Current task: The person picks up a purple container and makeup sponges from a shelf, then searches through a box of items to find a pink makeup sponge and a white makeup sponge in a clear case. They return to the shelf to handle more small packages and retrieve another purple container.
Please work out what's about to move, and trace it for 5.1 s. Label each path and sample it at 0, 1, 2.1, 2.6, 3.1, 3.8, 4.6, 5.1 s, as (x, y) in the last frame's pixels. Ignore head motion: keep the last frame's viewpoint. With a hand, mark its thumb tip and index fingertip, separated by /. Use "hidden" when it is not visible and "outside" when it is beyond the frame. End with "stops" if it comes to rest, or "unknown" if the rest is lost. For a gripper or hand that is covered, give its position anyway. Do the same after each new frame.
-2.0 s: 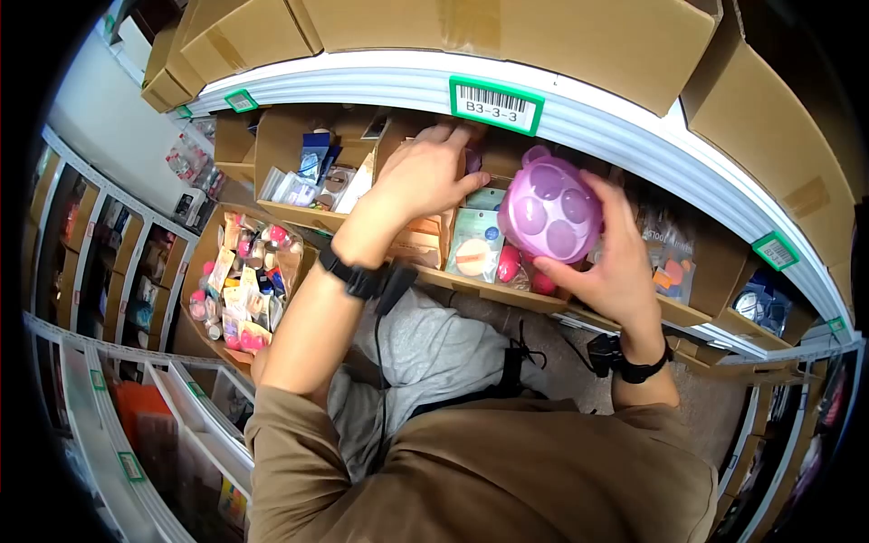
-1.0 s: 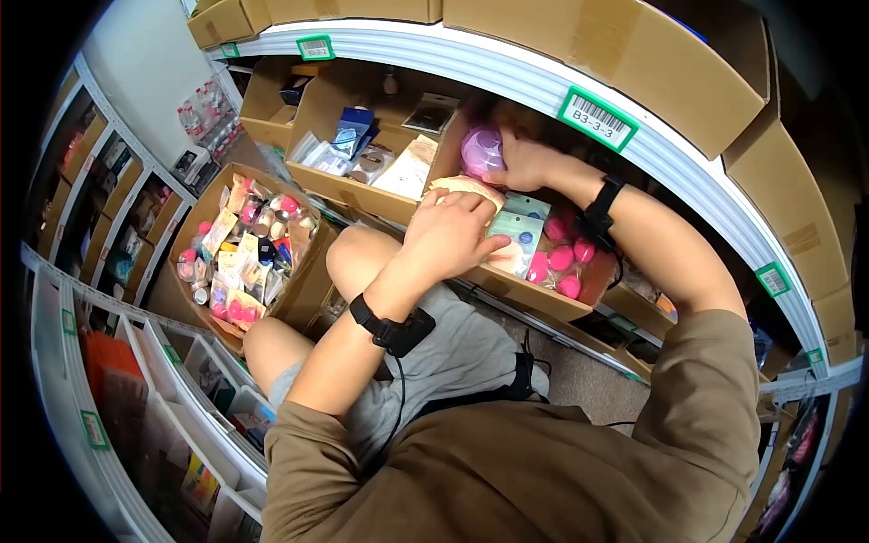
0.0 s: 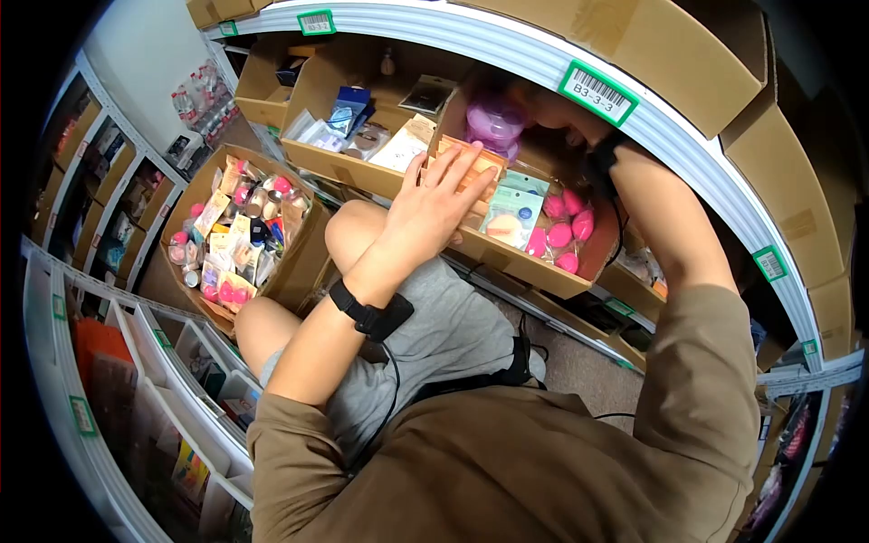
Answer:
purple bear-shaped container: (494, 125) (494, 125) (494, 123) (510, 114) (502, 110) (507, 90) stops
cardboard bin of pink sponges and pouches: (523, 210) (523, 210) (523, 210) (523, 210) (531, 201) (527, 171) (508, 148) (508, 148)
left hand: (454, 229)/(492, 166) (486, 234)/(499, 170) (541, 184)/(505, 143) (542, 175)/(516, 125) (541, 152)/(501, 112) (310, 117)/(327, 112) (144, 258)/(159, 249) (129, 279)/(140, 271)
right hand: (514, 111)/(519, 87) (506, 91)/(502, 73) (510, 66)/(509, 44) (545, 210)/(553, 183) (547, 274)/(598, 228) (565, 216)/(588, 181) (332, 188)/(319, 159) (322, 165)/(317, 141)

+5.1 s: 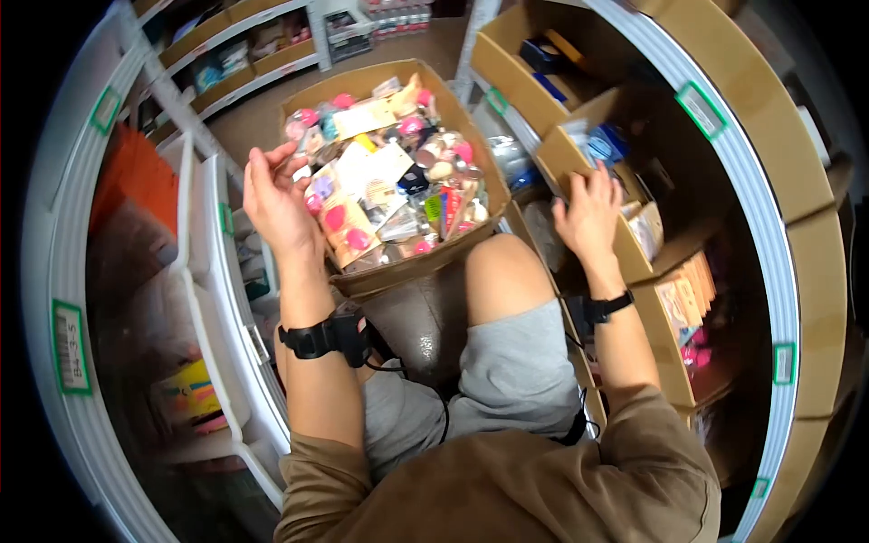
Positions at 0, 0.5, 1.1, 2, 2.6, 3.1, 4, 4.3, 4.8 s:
wrapped pink makeup sponge: (314, 204) (314, 204) (314, 204) (442, 147) (565, 283) (706, 356) hidden hidden hidden
left hand: (252, 150)/(275, 150) (227, 165)/(249, 164) (208, 161)/(224, 160) (439, 158)/(441, 113) (588, 311)/(610, 264) (611, 281)/(617, 254) (245, 160)/(237, 163) (228, 165)/(223, 166) (223, 155)/(220, 158)
right hand: (563, 198)/(576, 173) (482, 104)/(502, 79) (323, 192)/(319, 178) (491, 136)/(472, 130) (601, 317)/(626, 274) (715, 361)/(725, 356) (396, 214)/(403, 208) (302, 120)/(313, 111) (310, 151)/(307, 140)

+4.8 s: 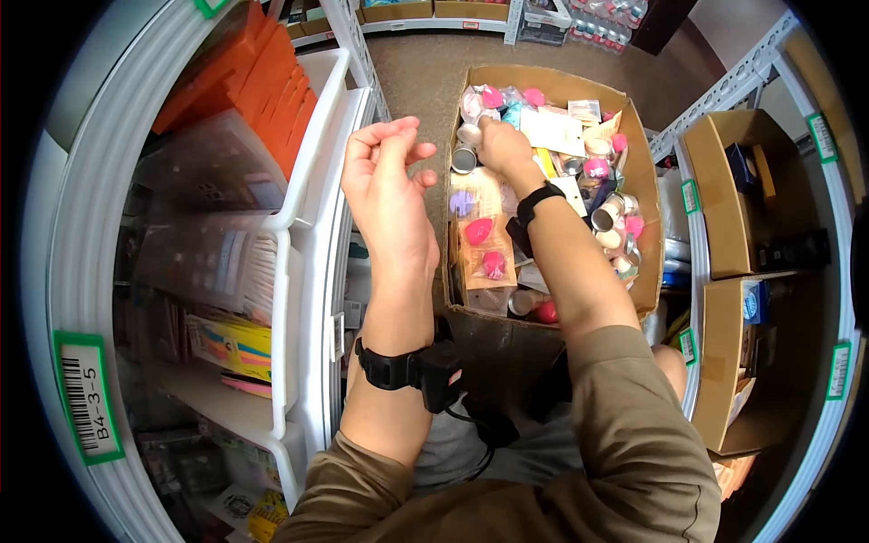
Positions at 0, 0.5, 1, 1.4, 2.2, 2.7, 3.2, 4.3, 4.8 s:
powder puff in round clear case: (468, 134) (580, 192) (611, 233) (648, 391) outside (694, 531) hidden hidden hidden
blue and red floss packet: hidden hidden hidden hidden hidden hidden hidden (615, 309) (596, 300)
left hand: (402, 126)/(395, 125) (591, 246)/(600, 162) (657, 332)/(682, 273) (703, 478)/(746, 444) outside outside outside (575, 224)/(577, 216) (592, 222)/(589, 214)
right hand: (484, 140)/(485, 125) (661, 215)/(631, 181) (722, 330)/(715, 276) (707, 504)/(735, 502) outside outside outside (625, 249)/(620, 229) (618, 272)/(606, 267)

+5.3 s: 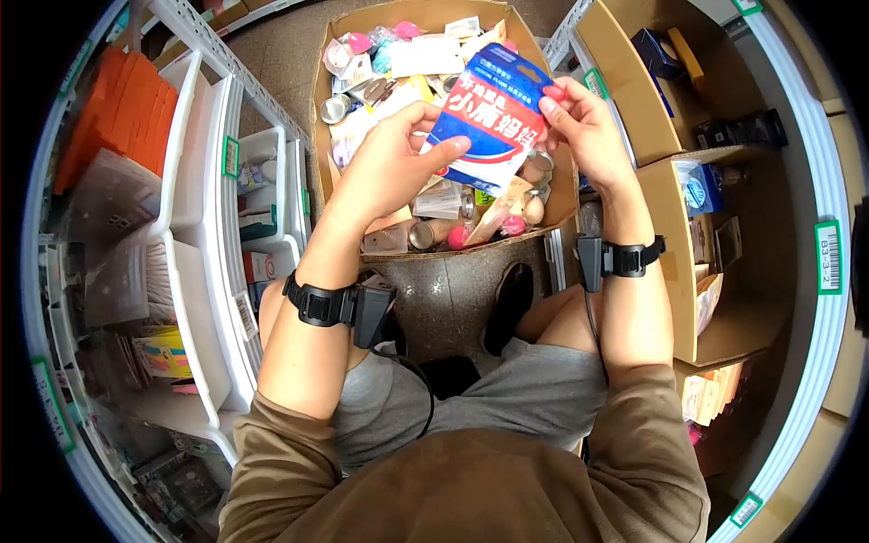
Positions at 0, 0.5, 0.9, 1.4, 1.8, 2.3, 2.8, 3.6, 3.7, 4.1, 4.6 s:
blue and red floss packet: (489, 118) (360, 83) (348, 84) stops
pale orange puff pouch: (500, 212) (492, 214) (492, 146) (521, 107) (518, 87) (672, 240) (716, 403) (705, 395) (703, 396) (697, 400) (697, 400)
left hand: (461, 138)/(454, 123) (400, 101)/(380, 97) (460, 163)/(446, 143) (489, 140)/(491, 122) (494, 121)/(489, 97) (649, 298)/(658, 267) (676, 409)/(683, 398) (665, 355)/(670, 342) (650, 304)/(653, 291) (386, 86)/(384, 76) (390, 84)/(387, 80)
right hand: (538, 99)/(531, 93) (517, 190)/(510, 180) (511, 135)/(509, 136) (569, 83)/(549, 66) (554, 90)/(544, 84) (681, 318)/(708, 269) (713, 433)/(725, 427) (721, 414)/(738, 412) (714, 391)/(734, 382) (487, 77)/(512, 48) (490, 135)/(515, 99)

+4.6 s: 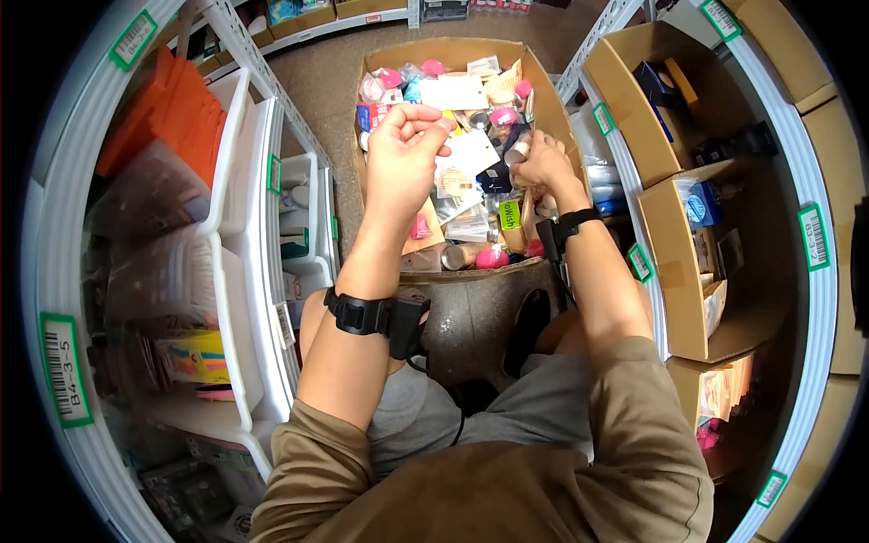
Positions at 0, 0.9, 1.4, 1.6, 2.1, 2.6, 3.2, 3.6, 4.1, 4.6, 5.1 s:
white sponge in clear jar: (520, 149) (526, 119) (535, 158) (537, 152) (540, 122) (591, 132) (654, 151) (655, 181) (653, 198) (671, 227) (685, 322)
cream sponge in clear jar: (731, 191) (731, 191) (731, 191) (731, 191) (731, 191) (731, 191) (731, 191) (731, 191) (731, 195) (737, 227) (742, 311)
left hand: (444, 116)/(440, 112) (473, 116)/(466, 113) (498, 124)/(502, 113) (492, 119)/(496, 107) (490, 110)/(492, 101) (555, 134)/(533, 106) (622, 149)/(598, 121) (632, 182)/(605, 167) (636, 211)/(618, 189) (656, 222)/(638, 183) (677, 315)/(682, 254)
right hand: (513, 166)/(533, 133) (528, 142)/(544, 94) (543, 191)/(566, 120) (542, 189)/(564, 121) (606, 143)/(616, 110) (591, 164)/(613, 118) (724, 141)/(720, 134) (752, 199)/(759, 191) (739, 193)/(738, 190) (755, 215)/(766, 217) (768, 307)/(777, 266)

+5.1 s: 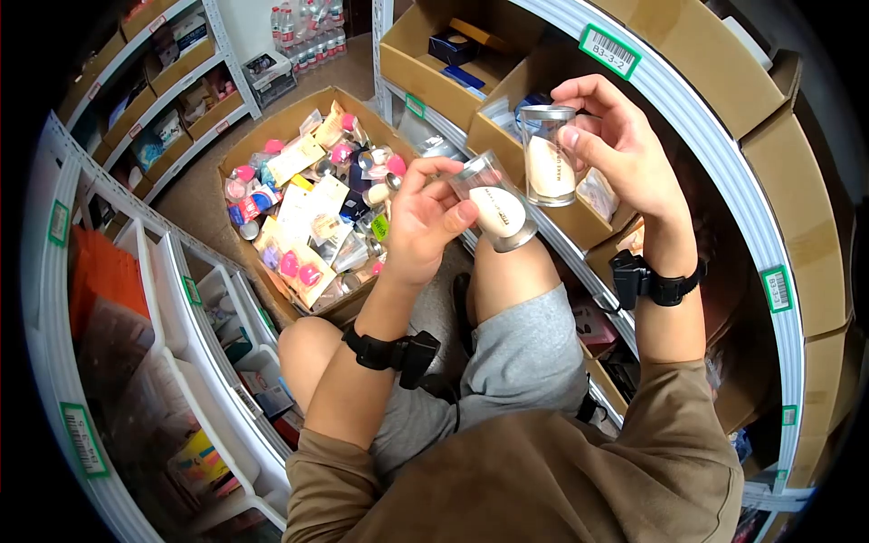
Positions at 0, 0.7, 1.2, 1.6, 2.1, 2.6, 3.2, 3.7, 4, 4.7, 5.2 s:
purple bear-shaped container: hidden hidden hidden hidden hidden (689, 212) (689, 212) (689, 212) (689, 212) (689, 212) (667, 245)
cardboard bin of pink sponges and pouches: (699, 271) (699, 271) (699, 271) (699, 271) (699, 271) (699, 271) (699, 271) (658, 268) (656, 282) (647, 321) (672, 338)
white sponge in clear jar: (494, 204) (444, 180) (428, 175) (437, 174) (578, 272) (715, 284) hidden hidden hidden hidden hidden
cream sponge in clear jar: (549, 156) (584, 100) (570, 85) (571, 87) (573, 89) (573, 89) (573, 89) (573, 89) (573, 89) hidden hidden
left hand: (470, 203)/(455, 157) (414, 173)/(415, 138) (400, 165)/(396, 143) (413, 166)/(407, 143) (557, 273)/(545, 227) (615, 314)/(617, 282) (571, 284)/(568, 259) (663, 325)/(678, 312) (651, 333)/(655, 324) (620, 381)/(626, 373) (690, 292)/(696, 262)
right hand: (560, 132)/(553, 96) (572, 80)/(585, 75) (563, 71)/(574, 65) (570, 67)/(580, 58) (586, 273)/(589, 210) (718, 287)/(727, 263) (697, 213)/(704, 199) (711, 250)/(715, 235) (719, 306)/(724, 294) (659, 234)/(659, 215) (648, 207)/(649, 188)

